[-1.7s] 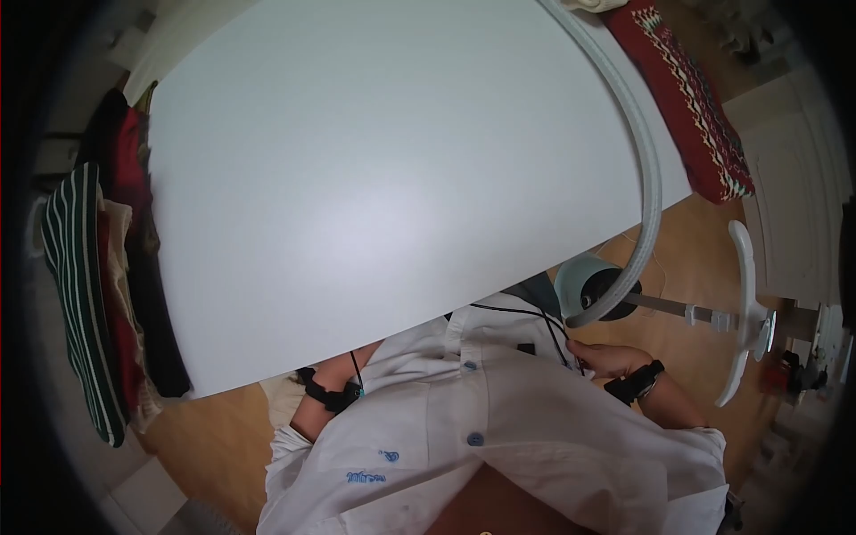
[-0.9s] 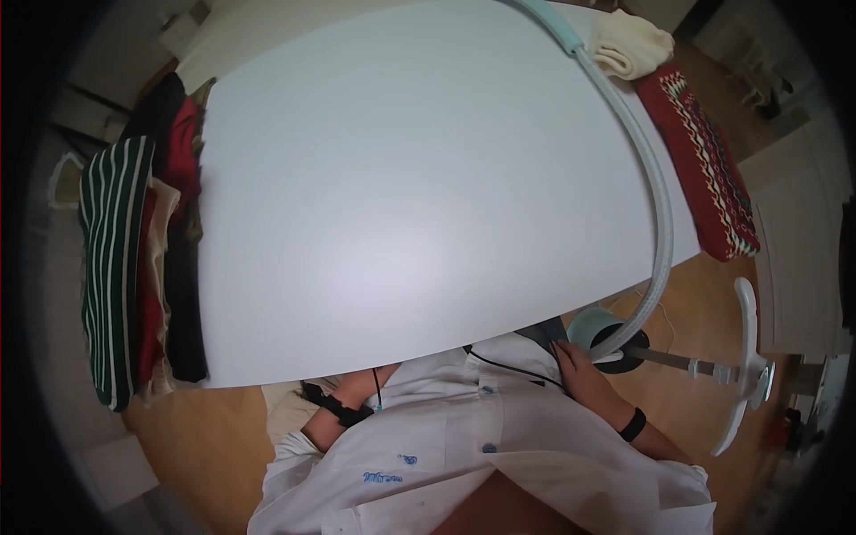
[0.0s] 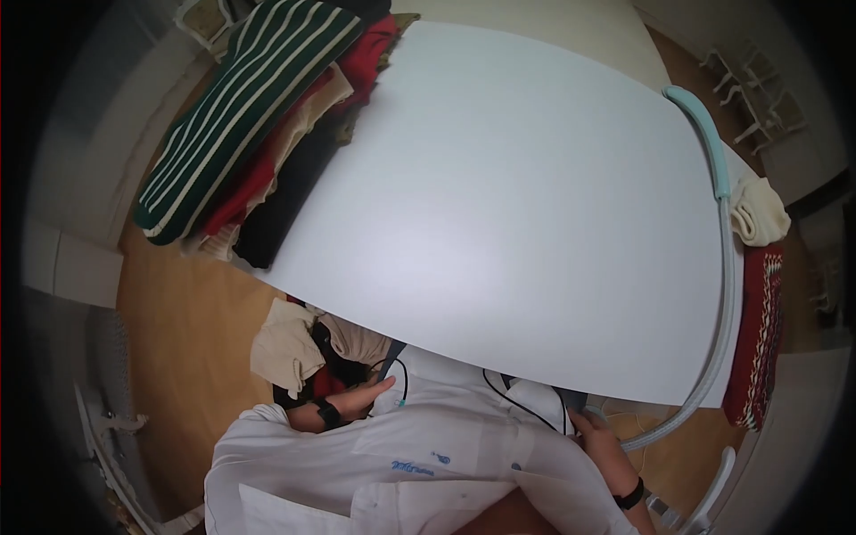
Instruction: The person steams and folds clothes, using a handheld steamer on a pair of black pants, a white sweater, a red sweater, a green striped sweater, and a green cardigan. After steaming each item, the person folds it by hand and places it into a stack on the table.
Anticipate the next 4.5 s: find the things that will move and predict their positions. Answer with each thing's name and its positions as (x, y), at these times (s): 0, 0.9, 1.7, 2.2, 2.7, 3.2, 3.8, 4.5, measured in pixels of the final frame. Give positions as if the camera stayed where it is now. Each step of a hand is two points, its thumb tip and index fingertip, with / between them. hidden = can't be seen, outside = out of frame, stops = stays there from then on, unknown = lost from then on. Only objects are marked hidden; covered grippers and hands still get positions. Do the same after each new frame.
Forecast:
red patterned sweater: (756, 334) (756, 334) (756, 334) (756, 334) (756, 334) (756, 334) (767, 327) (811, 320)
left hand: (398, 378)/(399, 366) (393, 424)/(403, 433) (389, 415)/(401, 428) (374, 389)/(369, 399) (190, 146)/(184, 114) (188, 160)/(199, 121) stops
right hand: (571, 438)/(570, 424) (616, 349)/(597, 336) (599, 342)/(589, 329) (615, 321)/(599, 285) (630, 352)/(615, 305) (789, 257)/(804, 234) (769, 329)/(778, 307) unknown

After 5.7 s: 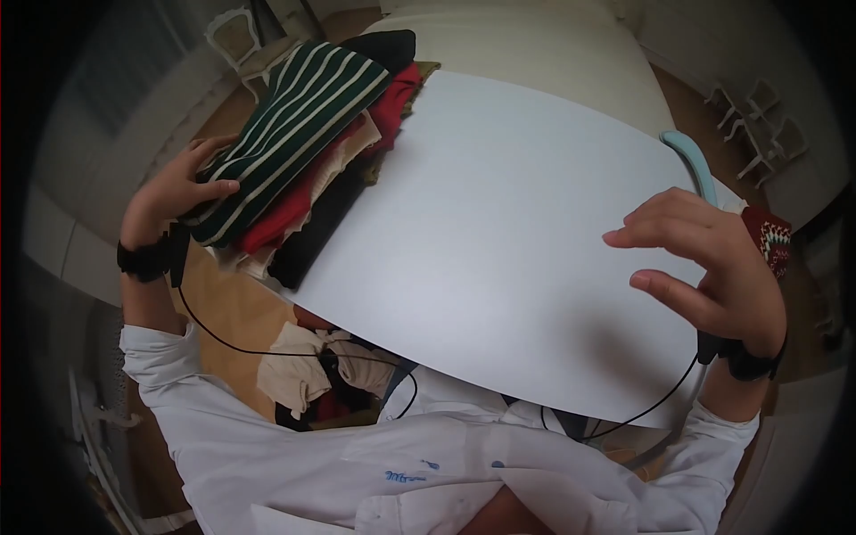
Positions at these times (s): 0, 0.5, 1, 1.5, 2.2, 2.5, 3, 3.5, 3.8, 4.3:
green striped sweater: (288, 131) (290, 136) (322, 121) (490, 230) (796, 227) (760, 280) (766, 308) stops
red ribbed sweater: (292, 201) (292, 201) (292, 201) (292, 201) (283, 153) (278, 153) (564, 238) (794, 216) (764, 262) (742, 197)
cream knit sweater: (334, 160) (334, 160) (334, 160) (334, 160) (334, 160) (334, 160) (334, 160) (334, 160) (298, 159) (262, 81)
left hand: (234, 197)/(237, 141) (218, 250)/(219, 188) (312, 187)/(294, 135) (425, 285)/(439, 233) (243, 186)/(234, 162) (242, 172)/(240, 149) (532, 257)/(512, 169) (260, 176)/(248, 148) (261, 185)/(251, 159) (204, 18)/(211, 9)
right hand: (645, 277)/(625, 242) (632, 315)/(609, 265) (549, 210)/(512, 178) (531, 207)/(520, 197) (836, 261)/(830, 245) (778, 316)/(779, 314) (649, 235)/(597, 217) (822, 240)/(807, 225) (774, 274)/(774, 271) (784, 213)/(788, 180)

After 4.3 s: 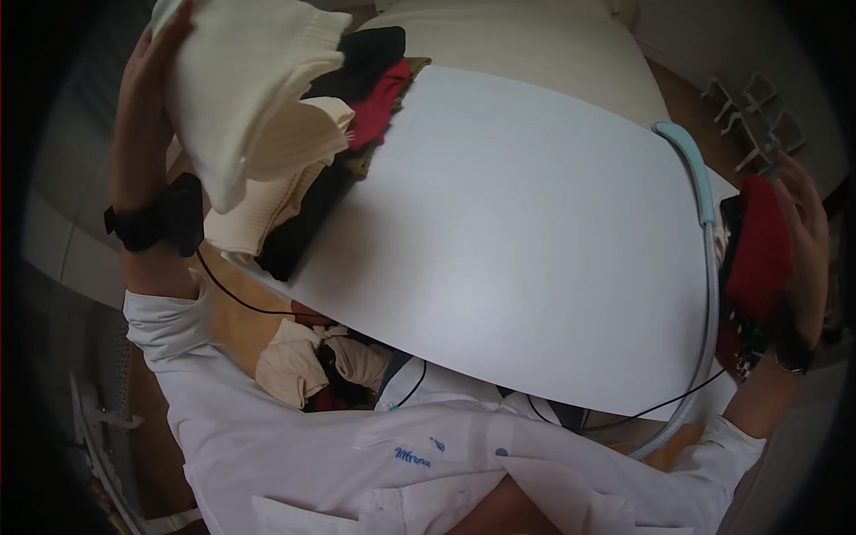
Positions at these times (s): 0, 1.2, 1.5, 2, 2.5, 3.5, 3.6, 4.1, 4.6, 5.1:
cream knit sweater: (247, 78) (754, 249) (751, 243) (715, 287) stops
cream knit sweater: (267, 187) (283, 169) (272, 168) (394, 201) (543, 291) (687, 226) (734, 200) (768, 235) (740, 276) (740, 276)
black pants: (305, 225) (305, 225) (305, 225) (297, 257) (372, 231) (422, 255) (422, 255) (453, 260) (590, 201) (562, 298)
left hand: (191, 20)/(199, 11) (249, 188)/(244, 176) (232, 147)/(231, 141) (390, 102)/(398, 86) (507, 320)/(522, 254) (470, 343)/(508, 275) (439, 330)/(478, 257) (412, 315)/(446, 270) (510, 228)/(546, 197) (500, 280)/(534, 225)
right hand: (780, 198)/(784, 165) (777, 249)/(783, 242) (775, 245)/(786, 232) (671, 276)/(711, 124) (581, 339)/(545, 239) (766, 184)/(761, 166) (819, 177)/(813, 160) (800, 272)/(799, 267) (690, 313)/(773, 179) (642, 306)/(623, 253)

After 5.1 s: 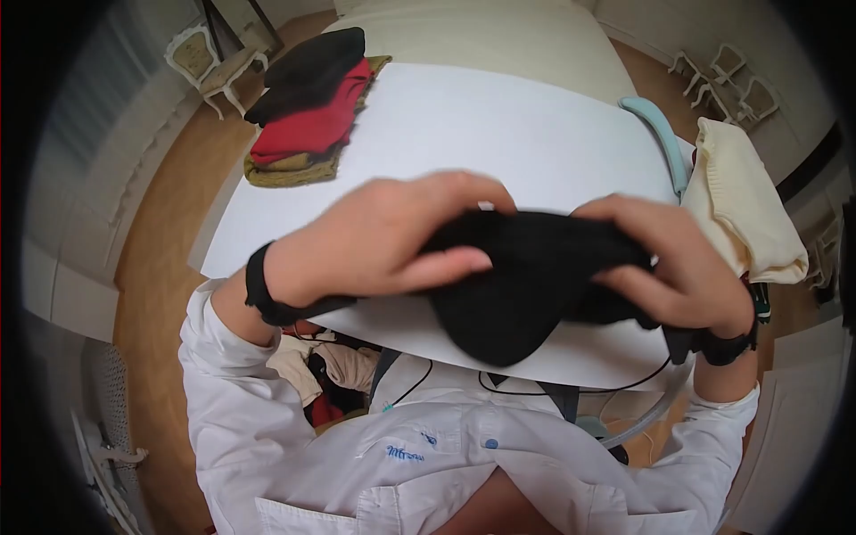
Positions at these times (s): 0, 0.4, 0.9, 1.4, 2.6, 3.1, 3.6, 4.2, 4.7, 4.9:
black pants: (528, 274) (732, 105) (735, 183) (729, 185) stops
bundle of black, red and olive garments: (308, 110) (308, 110) (308, 110) (323, 103) (342, 124) (344, 125) (453, 195) (466, 179) (662, 153) (823, 190)
left hand: (463, 263)/(491, 204) (312, 66)/(302, 50) (324, 131)/(315, 81) (313, 117)/(305, 84) (311, 133)/(313, 107) (318, 94)/(304, 99) (368, 146)/(356, 149) (401, 152)/(408, 140) (348, 64)/(358, 56) (386, 72)/(392, 67)
right hand: (613, 273)/(585, 221) (833, 177)/(822, 160) (796, 233)/(785, 235) (796, 244)/(788, 238) (813, 248)/(834, 229) (682, 362)/(700, 323) (494, 297)/(517, 183) (495, 240)/(490, 188) (790, 164)/(783, 142) unknown

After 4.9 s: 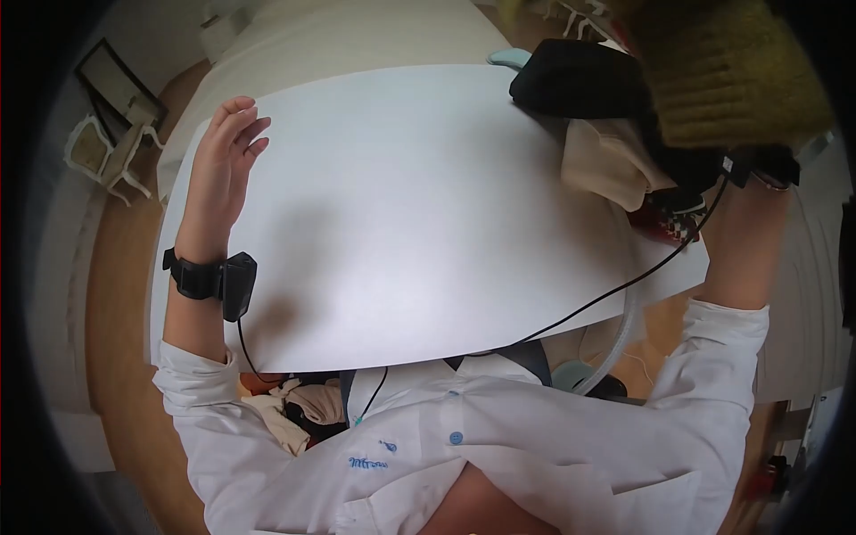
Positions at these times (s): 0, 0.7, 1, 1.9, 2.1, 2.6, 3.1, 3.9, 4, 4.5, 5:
bundle of black, red and olive garments: (716, 67) (729, 66) (664, 110) (692, 173) stops
left hand: (245, 108)/(250, 102) (447, 37)/(446, 34) (636, 67)/(639, 13) (485, 243)/(515, 200) (448, 272)/(477, 228) (443, 261)/(479, 222) (442, 261)/(479, 223) (445, 261)/(479, 222) stops
right hand: (755, 48)/(741, 32) (755, 46)/(738, 34) (733, 111)/(717, 105) (781, 267)/(794, 246) (668, 370)/(662, 362) (540, 428)/(529, 404) (555, 479)/(550, 475) (534, 447)/(526, 448) (531, 440)/(523, 441) (534, 425)/(527, 422) (515, 403)/(514, 387)

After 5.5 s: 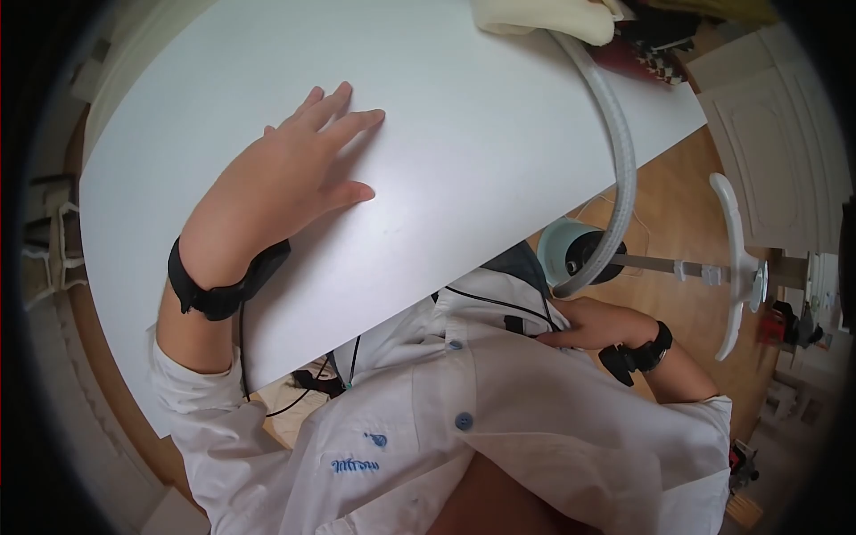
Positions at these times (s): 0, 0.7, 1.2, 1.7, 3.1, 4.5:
right hand: (539, 345)/(531, 323) (539, 344)/(546, 321) (539, 326)/(541, 302) (534, 332)/(515, 307) (562, 327)/(552, 323) (535, 358)/(530, 358)

